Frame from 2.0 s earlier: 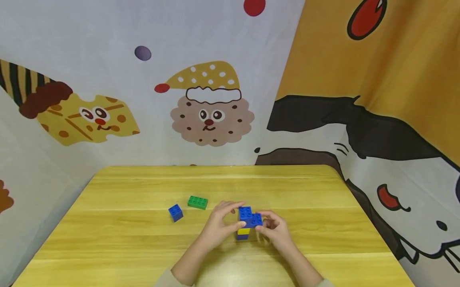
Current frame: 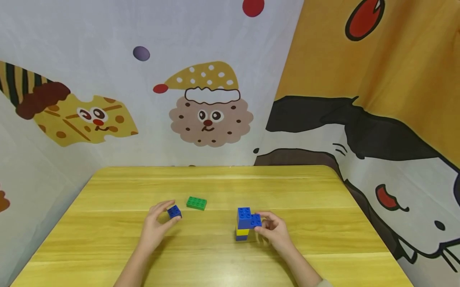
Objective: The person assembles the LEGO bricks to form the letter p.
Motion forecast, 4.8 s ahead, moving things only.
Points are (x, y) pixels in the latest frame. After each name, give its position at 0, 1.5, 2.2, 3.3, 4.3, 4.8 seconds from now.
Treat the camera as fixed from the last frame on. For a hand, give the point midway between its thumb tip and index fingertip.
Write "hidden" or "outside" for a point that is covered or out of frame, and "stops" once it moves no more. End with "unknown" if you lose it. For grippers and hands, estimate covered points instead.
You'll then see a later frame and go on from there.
small blue square brick: (175, 212) (174, 213) (183, 211) (208, 211) (235, 207) (249, 207)
left hand: (177, 211) (173, 213) (181, 211) (209, 212) (235, 207) (248, 207)

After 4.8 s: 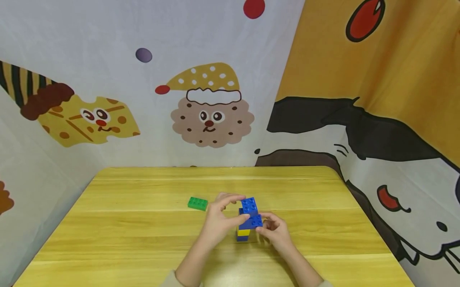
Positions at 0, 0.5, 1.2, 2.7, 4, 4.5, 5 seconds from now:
small blue square brick: (249, 206) (258, 208) (261, 211) (262, 215) stops
left hand: (249, 208) (257, 208) (261, 210) (263, 217) (263, 218) (262, 217) (255, 214)

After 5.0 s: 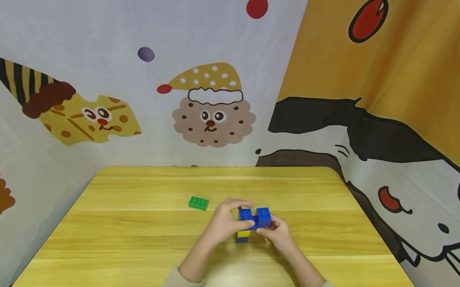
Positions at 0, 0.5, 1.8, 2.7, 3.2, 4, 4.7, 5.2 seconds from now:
flat green brick: (198, 203) (198, 203) (198, 203) (198, 203) (197, 203) (198, 204) (204, 204) (210, 201)
left hand: (256, 214) (242, 212) (202, 203) (196, 201) (199, 202) (198, 204) (204, 204) (211, 202)

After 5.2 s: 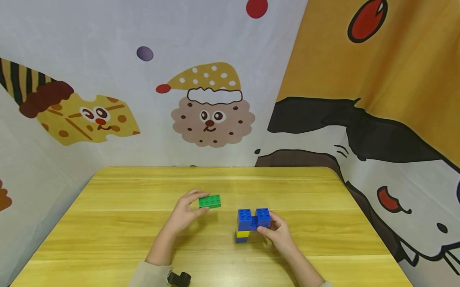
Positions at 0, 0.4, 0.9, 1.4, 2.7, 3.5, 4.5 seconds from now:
flat green brick: (209, 202) (216, 202) (224, 203) (234, 205) (252, 211) stops
left hand: (210, 202) (219, 203) (226, 205) (237, 207) (255, 212) stops

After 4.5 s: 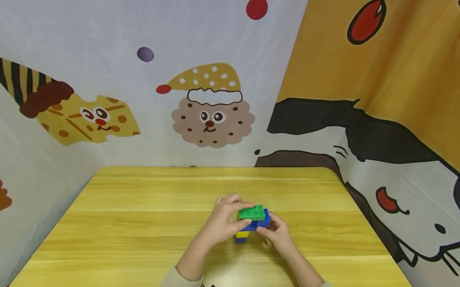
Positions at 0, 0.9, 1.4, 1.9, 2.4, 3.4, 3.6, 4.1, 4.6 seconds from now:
small blue square brick: (266, 219) (266, 219) (265, 219) (263, 218) (256, 215) stops
flat green brick: (252, 213) (251, 213) (251, 213) (249, 210) (243, 205) (243, 201) (243, 201) (242, 203) (241, 205)
left hand: (255, 215) (249, 215) (243, 215) (241, 213) (234, 208) (233, 208) (234, 210) (234, 213) (234, 216)

